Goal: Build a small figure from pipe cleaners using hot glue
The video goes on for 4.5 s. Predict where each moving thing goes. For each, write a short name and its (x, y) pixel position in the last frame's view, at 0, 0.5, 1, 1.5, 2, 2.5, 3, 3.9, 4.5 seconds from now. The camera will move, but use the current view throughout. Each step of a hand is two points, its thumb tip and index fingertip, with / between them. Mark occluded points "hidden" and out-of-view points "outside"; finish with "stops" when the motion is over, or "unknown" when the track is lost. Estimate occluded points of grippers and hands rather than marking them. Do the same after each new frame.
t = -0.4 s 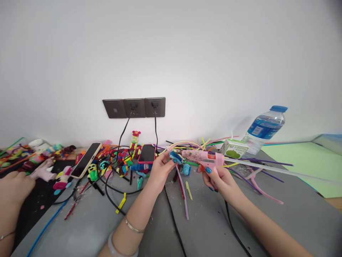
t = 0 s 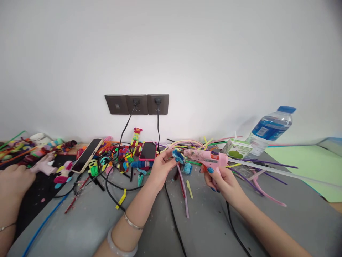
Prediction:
blue pipe cleaner figure with lilac stem: (178, 156) (178, 156) (178, 155) (178, 155) (178, 155) (177, 154) (175, 152) (173, 150) (177, 154)
left hand: (180, 158)/(177, 149) (179, 158)/(176, 149) (178, 156)/(175, 149) (179, 157)/(175, 149) (178, 156)/(173, 149) (176, 155)/(172, 149) (174, 154)/(170, 147) (173, 152)/(168, 146) (177, 155)/(173, 149)
right hand: (207, 166)/(202, 177) (208, 166)/(206, 179) (209, 166)/(208, 179) (209, 166)/(210, 181) (210, 166)/(213, 183) (208, 167)/(215, 186) (208, 167)/(216, 186) (208, 167)/(216, 181) (209, 167)/(211, 180)

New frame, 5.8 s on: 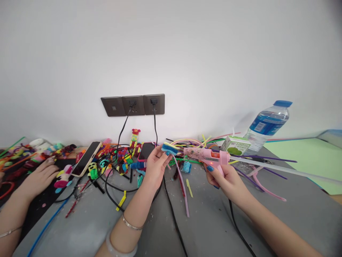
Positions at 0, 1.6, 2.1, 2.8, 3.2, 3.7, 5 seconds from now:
pink hot glue gun: (212, 156) (309, 192) (312, 196) stops
blue pipe cleaner figure with lilac stem: (170, 149) (173, 152) (173, 152) (178, 154) (179, 156) (183, 159) (185, 161)
short yellow pipe cleaner piece: (189, 188) (189, 188) (189, 188) (188, 185) (194, 160) (195, 161) (189, 161)
left hand: (170, 151)/(165, 146) (173, 155)/(170, 149) (173, 154)/(170, 151) (177, 156)/(174, 151) (179, 157)/(174, 150) (182, 159)/(178, 153) (186, 166)/(180, 157)
right hand: (206, 166)/(213, 180) (295, 180)/(306, 203) (256, 173)/(263, 178) (195, 183)/(193, 186) (199, 159)/(199, 159) (203, 163)/(200, 164) (198, 162)/(199, 162)

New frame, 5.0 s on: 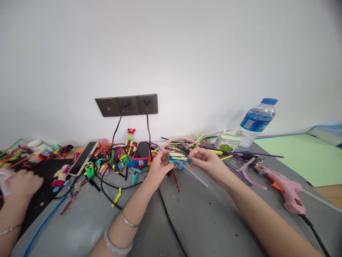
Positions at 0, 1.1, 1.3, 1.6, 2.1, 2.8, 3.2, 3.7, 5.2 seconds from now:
right hand: (188, 159)/(190, 159) (186, 160)/(192, 159) (188, 155)/(194, 158) (189, 153)/(188, 153) (185, 159)/(182, 153) (185, 159)/(182, 152) (187, 156)/(184, 152) stops

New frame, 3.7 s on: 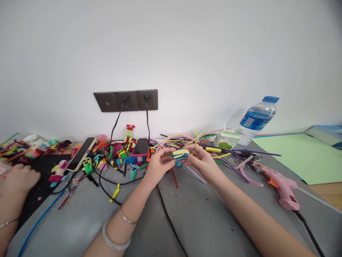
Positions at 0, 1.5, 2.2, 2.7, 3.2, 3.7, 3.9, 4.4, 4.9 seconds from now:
left hand: (177, 161)/(176, 152) (177, 160)/(175, 151) (175, 156)/(176, 151) (176, 157)/(175, 152) (176, 158)/(175, 152) (177, 157)/(176, 152) (177, 157)/(175, 152) (175, 154)/(174, 152) (175, 154)/(174, 152)

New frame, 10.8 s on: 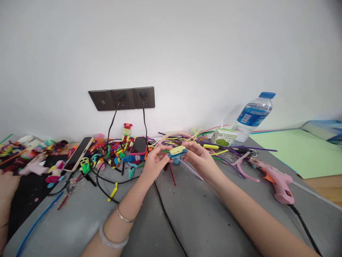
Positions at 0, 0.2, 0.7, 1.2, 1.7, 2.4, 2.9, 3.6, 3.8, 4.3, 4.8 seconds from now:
right hand: (183, 149)/(182, 146) (183, 149)/(183, 147) (183, 150)/(184, 147) (181, 151)/(182, 147) (184, 150)/(184, 144) (182, 151)/(183, 145) (180, 153)/(182, 148) stops

